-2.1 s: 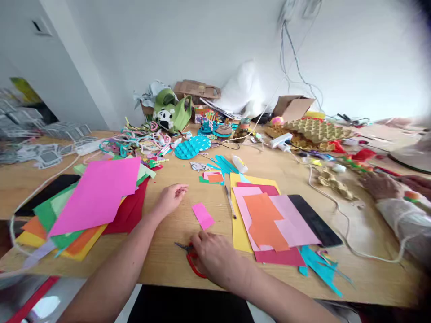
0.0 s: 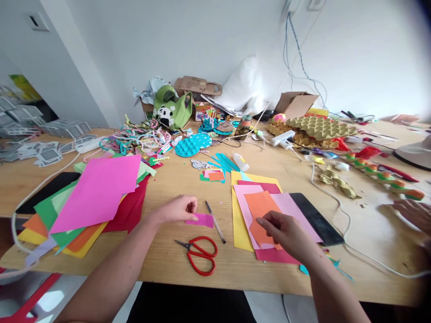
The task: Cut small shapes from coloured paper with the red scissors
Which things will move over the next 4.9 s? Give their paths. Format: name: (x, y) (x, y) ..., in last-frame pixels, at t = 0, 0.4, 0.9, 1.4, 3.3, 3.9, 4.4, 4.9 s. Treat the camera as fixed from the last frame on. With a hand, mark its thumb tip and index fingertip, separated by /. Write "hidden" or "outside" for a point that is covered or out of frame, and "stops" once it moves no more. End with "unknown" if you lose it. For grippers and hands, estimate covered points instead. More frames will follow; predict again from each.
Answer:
small pink paper rectangle: (201, 220) (254, 203) (225, 187) (207, 181) stops
stack of orange, pink, red and yellow sheets: (267, 214) (267, 214) (267, 214) (270, 217) (261, 175) (212, 158) (103, 183) (101, 187)
notched green paper sheet: hidden hidden hidden hidden (274, 211) (268, 197) (266, 196) (266, 186)
single blue paper strip: hidden hidden hidden hidden (336, 209) (285, 193) (243, 175) (243, 175)
left hand: (198, 218)/(192, 213) (252, 205)/(247, 200) (226, 186)/(224, 184) (247, 194)/(242, 187) (242, 169)/(244, 162) (188, 152)/(192, 144) (90, 173)/(93, 166) unknown
right hand: (257, 219)/(266, 231) (281, 215)/(287, 228) (278, 219)/(283, 231) (296, 221)/(307, 220) (347, 208)/(339, 208) (267, 213)/(268, 208) (269, 212)/(265, 207) (268, 192)/(268, 188)

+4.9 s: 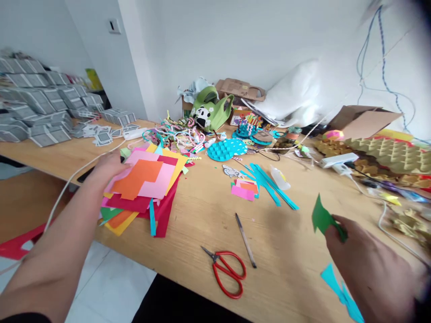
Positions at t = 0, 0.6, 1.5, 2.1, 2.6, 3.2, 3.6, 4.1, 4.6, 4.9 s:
notched green paper sheet: (324, 218) (177, 179) (145, 180) stops
small glue bottle: (279, 179) (279, 179) (281, 171) (287, 173) stops
white patterned paper cutouts: (231, 171) (231, 171) (231, 171) (231, 171) (231, 171) (218, 168) (205, 166) stops
bunch of long blue paper strips: (267, 184) (267, 184) (267, 184) (267, 184) (267, 184) (267, 184) (267, 184) (266, 175) (269, 173) (272, 171)
right hand: (327, 227)/(325, 221) (214, 223)/(210, 211) (281, 176)/(285, 172) (240, 192)/(245, 176) (232, 178)/(237, 168) (219, 173)/(222, 169) (204, 168)/(209, 163) (252, 179)/(261, 172) (273, 179)/(269, 178) (279, 175)/(274, 174)

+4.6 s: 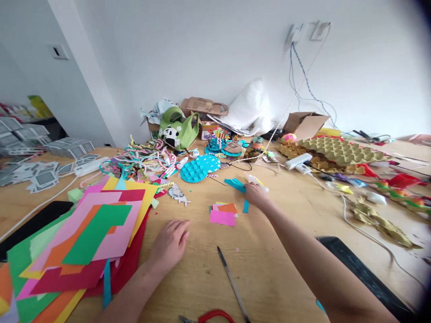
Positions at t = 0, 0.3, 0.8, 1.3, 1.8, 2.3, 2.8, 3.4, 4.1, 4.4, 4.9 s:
red scissors: (211, 318) (211, 318) (211, 318) (211, 318) (211, 318) (211, 318) (211, 318) (211, 318) (211, 318) (211, 318) outside
ballpoint pen: (232, 284) (232, 284) (232, 284) (232, 284) (232, 284) (232, 284) (232, 284) (256, 261) (260, 279) stops
small pink paper rectangle: (222, 218) (222, 218) (222, 218) (222, 218) (222, 218) (221, 217) (213, 226) stops
bunch of long blue paper strips: (242, 189) (245, 186) (256, 195) stops
small stack of orange and pastel paper pieces: (227, 208) (227, 208) (227, 208) (227, 208) (227, 208) (219, 209) (214, 221) (226, 227) stops
left hand: (185, 231)/(192, 223) (185, 231)/(192, 223) (185, 232)/(192, 223) (183, 231)/(190, 222) (185, 232)/(192, 224) (188, 235)/(195, 226) (191, 238)/(198, 228) (193, 240)/(200, 229) (190, 238)/(198, 226) stops
right hand: (248, 192)/(245, 191) (253, 188)/(249, 187) (227, 184)/(228, 184) (219, 177)/(216, 175) (197, 170)/(199, 165) (227, 225)/(222, 205) (220, 247)/(225, 238) (256, 259)/(260, 260) (295, 259)/(300, 238) (294, 262)/(299, 241) outside

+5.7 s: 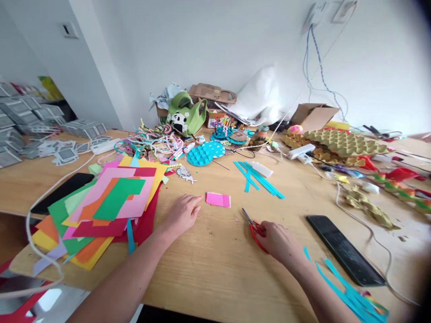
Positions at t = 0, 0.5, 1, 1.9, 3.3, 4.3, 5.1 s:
red scissors: (256, 231) (232, 178) (232, 191) (263, 187) (241, 197) (236, 198) (225, 210)
ballpoint pen: (250, 222) (228, 169) (233, 174) stops
small pink paper rectangle: (218, 200) (218, 200) (219, 200) (244, 181) (223, 203) (224, 210) (201, 189)
small stack of orange and pastel paper pieces: (228, 200) (228, 200) (225, 205) (221, 200) hidden (214, 186) (214, 186)
left hand: (197, 207)/(203, 199) (196, 206)/(202, 198) (206, 205)/(213, 192) (218, 207)/(214, 200) (220, 185)/(220, 182) (222, 206)/(220, 213) (211, 194)/(210, 195)
right hand: (256, 227)/(262, 237) (230, 179)/(234, 181) (231, 195)/(232, 194) (250, 184)/(258, 187) (233, 202)/(239, 198) (227, 199)/(231, 201) (220, 200)/(218, 213)

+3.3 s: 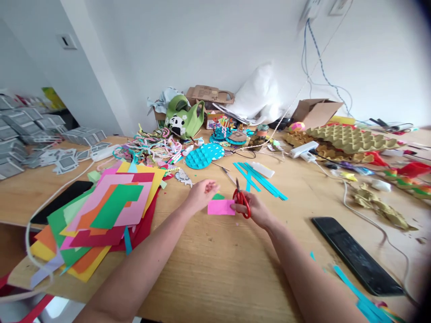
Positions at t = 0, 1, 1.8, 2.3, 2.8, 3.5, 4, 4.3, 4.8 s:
red scissors: (240, 200) (234, 202) (223, 215) (217, 223) stops
small pink paper rectangle: (221, 207) (222, 215) (198, 194) stops
left hand: (217, 189)/(218, 185) (219, 211)/(218, 218) (207, 199)/(207, 200) stops
right hand: (231, 206)/(237, 202) (224, 204)/(230, 205) (216, 205)/(216, 219) (208, 215)/(211, 226) stops

